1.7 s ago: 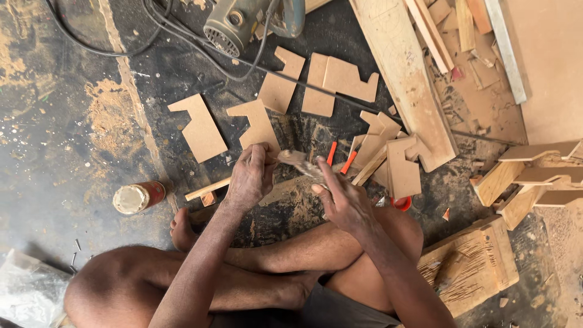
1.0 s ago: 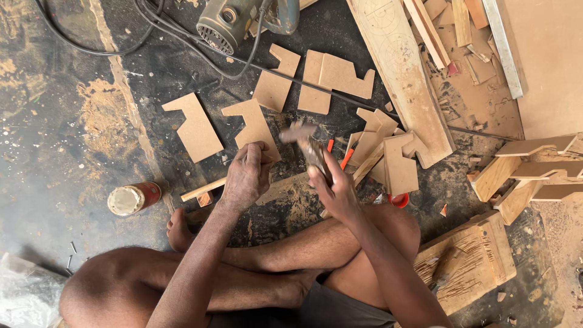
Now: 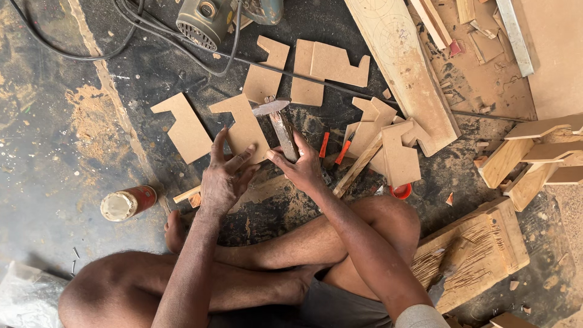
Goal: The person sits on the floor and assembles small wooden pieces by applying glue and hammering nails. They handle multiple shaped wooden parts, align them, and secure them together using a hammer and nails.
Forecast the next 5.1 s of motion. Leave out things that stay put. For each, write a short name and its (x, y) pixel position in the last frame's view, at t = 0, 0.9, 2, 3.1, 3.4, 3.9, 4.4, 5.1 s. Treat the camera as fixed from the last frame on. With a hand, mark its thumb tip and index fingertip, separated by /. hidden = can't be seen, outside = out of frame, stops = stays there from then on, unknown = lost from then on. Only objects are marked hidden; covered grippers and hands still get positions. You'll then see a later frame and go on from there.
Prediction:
hammer with wooden handle: (281, 128) (288, 128) (287, 130) (297, 156) (285, 165) (287, 162) (294, 160) (282, 163)
right hand: (270, 153)/(278, 134) (273, 155)/(282, 138) (275, 155)/(282, 137) (305, 178)/(312, 148) (300, 185)/(298, 158) (304, 183)/(302, 156) (306, 181)/(307, 153) (300, 185)/(298, 156)

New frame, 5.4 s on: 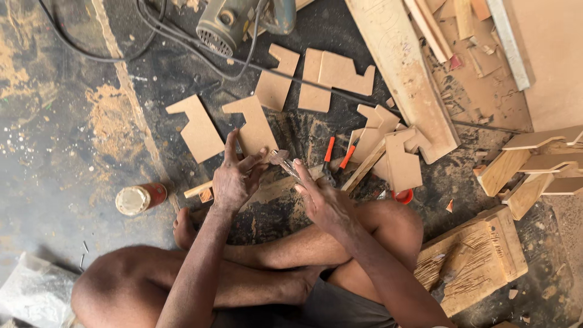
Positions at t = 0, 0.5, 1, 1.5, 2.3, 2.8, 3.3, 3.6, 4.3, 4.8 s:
hammer with wooden handle: (288, 166) (296, 164) (311, 165) (290, 164) (302, 162) (290, 167) (292, 166) (288, 166) (320, 152) (328, 150)
wooden assembly with notched side panel: (255, 130) (256, 130) (256, 132) (256, 130) (256, 132) (257, 131) (257, 131) (256, 131) (272, 182) (275, 182)
left hand: (265, 169)/(265, 151) (265, 169)/(264, 151) (266, 170)/(265, 154) (265, 171)/(264, 151) (265, 172)/(265, 153) (266, 169)/(265, 150) (265, 170)/(265, 151) (266, 169)/(264, 153) (278, 180)/(264, 153) (272, 194)/(265, 156)
right hand: (303, 186)/(303, 157) (306, 184)/(309, 157) (309, 186)/(315, 160) (306, 183)/(307, 156) (308, 184)/(313, 160) (301, 187)/(304, 157) (303, 188)/(305, 159) (303, 188)/(303, 158) (301, 184)/(324, 143) (309, 181)/(329, 143)

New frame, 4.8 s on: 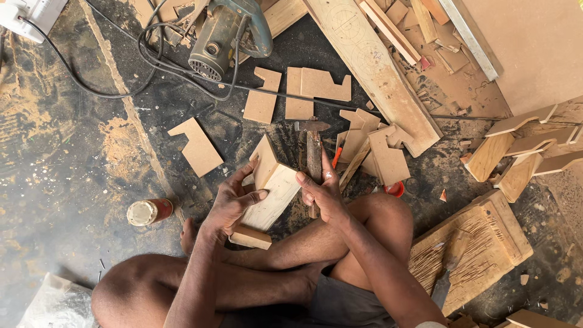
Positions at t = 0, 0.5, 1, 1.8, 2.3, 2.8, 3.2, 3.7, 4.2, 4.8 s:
hammer with wooden handle: (313, 149) (305, 149) (293, 148) (294, 149) (293, 149) (293, 148) (293, 149) (297, 143) (297, 143) (297, 148)
wooden assembly with notched side panel: (269, 182) (251, 154) (255, 155) (257, 155) (256, 154) (257, 154) (258, 154) (263, 149) (264, 145) (263, 152)
left hand: (266, 193)/(257, 160) (249, 186)/(228, 148) (257, 189)/(234, 151) (258, 188)/(236, 153) (261, 191)/(234, 151) (262, 189)/(238, 150) (246, 200)/(226, 162) (56, 313)/(41, 314) (103, 302)/(100, 300) (94, 281)/(96, 283)
right hand: (299, 177)/(315, 143) (292, 169)/(313, 141) (281, 171)/(302, 140) (282, 171)/(301, 140) (281, 171)/(300, 141) (282, 170)/(300, 140) (283, 169)/(300, 139) (286, 164)/(303, 134) (286, 163)/(300, 132) (287, 169)/(304, 138)

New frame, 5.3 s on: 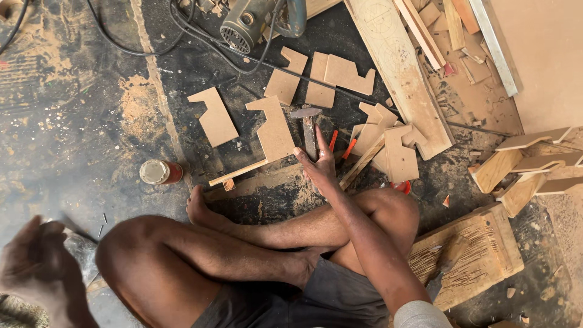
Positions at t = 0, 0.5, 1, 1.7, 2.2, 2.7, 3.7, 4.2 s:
hammer with wooden handle: (309, 133) (307, 133) (307, 133) (305, 135) (305, 135) (309, 135) (295, 163) (305, 158)
left hand: (54, 231)/(42, 223) (261, 158)/(264, 152) (267, 159)/(261, 148) (265, 159)/(260, 149) (269, 158)/(269, 154) (270, 158)/(273, 154) (271, 163)/(268, 150) (270, 161)/(268, 150)
right hand: (296, 152)/(316, 125) (295, 152)/(315, 126) (294, 153)/(314, 127) (293, 153)/(314, 128) (293, 154)/(313, 129) (301, 152)/(320, 129) (307, 183)/(305, 156) (311, 178)/(313, 153)

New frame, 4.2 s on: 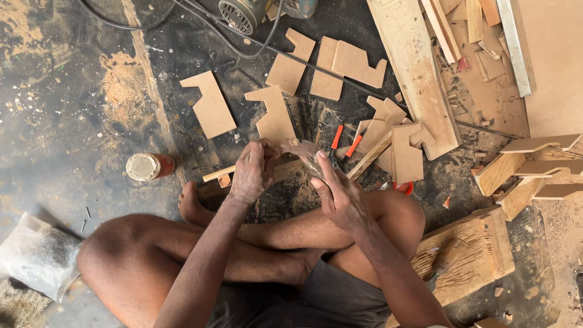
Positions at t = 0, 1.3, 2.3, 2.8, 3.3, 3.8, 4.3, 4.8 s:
hammer with wooden handle: (309, 158) (295, 160) (310, 125) (308, 126) (319, 131) (303, 161) (296, 160) (305, 160)
left hand: (269, 157)/(268, 145) (270, 158)/(268, 146) (265, 164)/(266, 137) (271, 163)/(251, 115) (271, 163)/(257, 117) stops
right hand: (315, 179)/(318, 154) (308, 186)/(309, 156) (292, 146)/(323, 114) (291, 146)/(319, 116) (316, 153)/(333, 127) (306, 187)/(317, 157) (305, 190)/(311, 161) (310, 188)/(319, 160)

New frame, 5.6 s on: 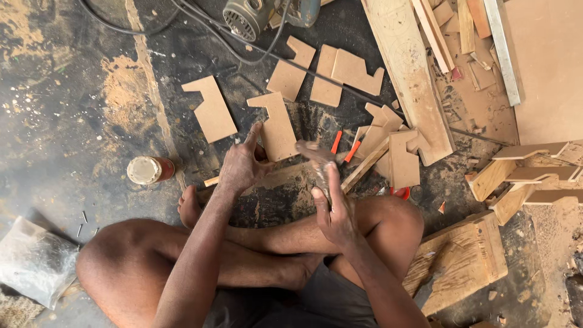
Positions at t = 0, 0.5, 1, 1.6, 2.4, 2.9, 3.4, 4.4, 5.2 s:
hammer with wooden handle: (320, 164) (295, 168) (306, 165) (291, 167) (312, 165) (334, 161) stops
wooden assembly with notched side panel: (277, 129) (278, 129) (277, 129) (277, 128) (277, 129) (272, 130) (279, 162) (253, 158) (251, 146)
left hand: (270, 168)/(257, 123) (274, 167)/(256, 124) (270, 168)/(256, 122) (270, 167)/(257, 123) (270, 167)/(258, 122) (268, 168)/(251, 125) (266, 166)/(257, 134) (234, 172)/(231, 165) (216, 167)/(206, 138)
right hand: (314, 190)/(327, 163) (305, 192)/(310, 162) (310, 192)/(318, 165) (303, 194)/(305, 165) (310, 188)/(318, 161) (326, 168)/(350, 151) (293, 201)/(305, 162) (299, 166)/(281, 153) (303, 159)/(281, 144)

